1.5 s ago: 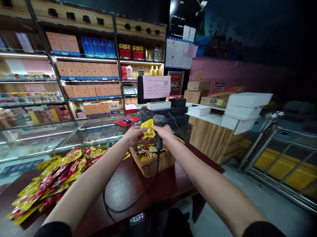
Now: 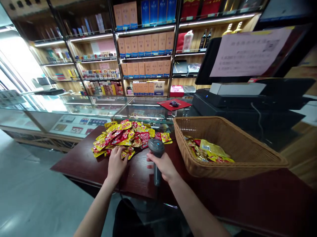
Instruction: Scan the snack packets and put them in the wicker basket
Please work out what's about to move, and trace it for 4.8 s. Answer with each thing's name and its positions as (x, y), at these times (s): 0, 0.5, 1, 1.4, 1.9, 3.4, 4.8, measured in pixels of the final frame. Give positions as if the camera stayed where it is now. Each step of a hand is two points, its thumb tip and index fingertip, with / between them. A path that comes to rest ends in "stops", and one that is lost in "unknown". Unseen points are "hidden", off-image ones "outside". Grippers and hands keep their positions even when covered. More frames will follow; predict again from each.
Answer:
handheld barcode scanner: (157, 153) (157, 159) (170, 154) (177, 157) (175, 155) hidden (179, 155)
yellow snack packet: (125, 155) (119, 153) (152, 151) (156, 154) (151, 149) (154, 140) (158, 138)
left hand: (127, 154)/(126, 149) (119, 155)/(119, 153) (146, 146)/(146, 147) (151, 143)/(152, 147) (150, 148)/(147, 137) (156, 141)/(154, 140) (160, 139)/(158, 137)
right hand: (147, 154)/(149, 154) (148, 160)/(150, 159) (160, 156)/(160, 152) (168, 161)/(168, 155) (164, 155)/(166, 149) unknown

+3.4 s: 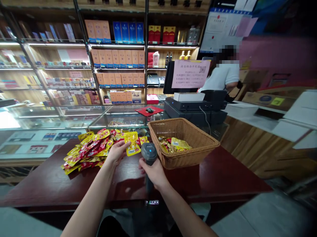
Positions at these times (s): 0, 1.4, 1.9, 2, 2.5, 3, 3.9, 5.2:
handheld barcode scanner: hidden (151, 150) (184, 127) (193, 125) (213, 126) (183, 122) (137, 161) (145, 157)
yellow snack packet: (132, 144) (135, 140) (163, 129) (172, 127) (170, 145) stops
gold snack packet: hidden hidden hidden hidden hidden hidden (114, 152) (131, 154)
left hand: (132, 143)/(131, 142) (136, 140)/(134, 139) (165, 127)/(164, 124) (175, 125)/(173, 123) (189, 121)/(183, 120) (164, 124)/(162, 122) (114, 153)/(112, 149) (132, 154)/(129, 151)

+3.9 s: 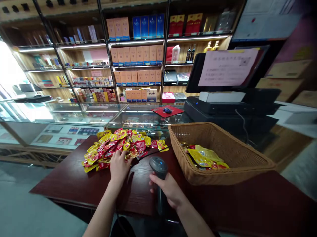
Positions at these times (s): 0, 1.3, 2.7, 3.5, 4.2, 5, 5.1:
handheld barcode scanner: (159, 173) (168, 169) (168, 184) (198, 140) (271, 141) (189, 145) (180, 150)
gold snack packet: (130, 154) (147, 158) (150, 169) (166, 138) (203, 156) stops
left hand: (132, 157)/(130, 153) (153, 164)/(148, 158) (160, 173)/(157, 168) (177, 146)/(172, 137) (233, 139)/(218, 132) (155, 140)/(152, 135) (148, 144)/(145, 140)
right hand: (149, 175)/(153, 174) (157, 171)/(159, 170) (158, 186)/(161, 196) (184, 142)/(185, 141) (245, 139)/(251, 139) (177, 147)/(176, 146) (169, 153)/(168, 152)

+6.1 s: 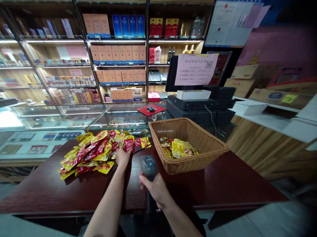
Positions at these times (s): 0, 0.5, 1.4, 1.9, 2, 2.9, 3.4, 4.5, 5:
handheld barcode scanner: (149, 172) (140, 176) (140, 177) (138, 155) (134, 154) (199, 129) (223, 122) hidden (153, 170)
red snack packet: (128, 145) (130, 147) (136, 149) (124, 157) (122, 158) (177, 129) (183, 146) stops
yellow snack packet: (145, 142) (145, 142) (145, 142) (145, 142) (145, 142) hidden hidden (146, 142) (142, 156)
left hand: (131, 149)/(127, 150) (127, 149)/(122, 151) (134, 154)/(128, 155) (119, 160)/(118, 158) (116, 161)/(115, 160) (183, 128)/(176, 128) (188, 117)/(181, 116) (144, 143)/(150, 141) (139, 162)/(146, 154)
right hand: (139, 175)/(141, 175) (130, 181)/(134, 185) (131, 182)/(133, 188) (127, 157)/(129, 155) (122, 158)/(125, 156) (185, 126)/(185, 125) (205, 118)/(211, 120) unknown

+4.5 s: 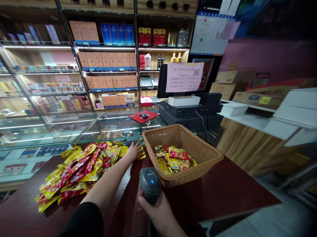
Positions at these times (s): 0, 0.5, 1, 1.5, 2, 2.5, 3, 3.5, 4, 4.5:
handheld barcode scanner: hidden (149, 192) (146, 193) (144, 189) (142, 185) (146, 191) (138, 207) (139, 207) (138, 208) (139, 203)
yellow snack packet: (141, 153) (137, 170) (127, 172) (120, 175) (120, 189) (122, 177) (128, 175) stops
left hand: (139, 154)/(144, 151) (134, 177)/(141, 166) (122, 178)/(123, 175) (119, 181)/(119, 179) (124, 186)/(126, 185) (126, 176)/(127, 172) (132, 174)/(131, 171) (132, 172)/(133, 169) (133, 175)/(132, 170) (130, 174)/(130, 171)

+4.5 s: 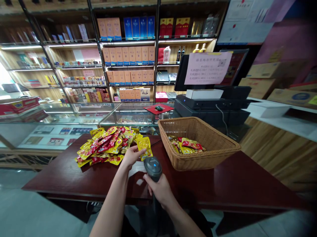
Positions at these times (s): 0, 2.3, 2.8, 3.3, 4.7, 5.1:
handheld barcode scanner: (153, 172) (167, 158) (221, 130) (243, 131) (156, 170) (160, 168)
yellow snack packet: (145, 148) (149, 138) (192, 127) (205, 132) (180, 147) (180, 147)
left hand: (147, 150)/(146, 149) (153, 141)/(153, 139) (203, 129)/(196, 127) (221, 130)/(208, 129) (146, 149)/(144, 142) (143, 145)/(143, 142)
right hand: (143, 174)/(146, 180) (156, 159)/(157, 155) (203, 129)/(208, 128) (223, 130)/(231, 129) (147, 173)/(150, 174) (151, 171)/(153, 172)

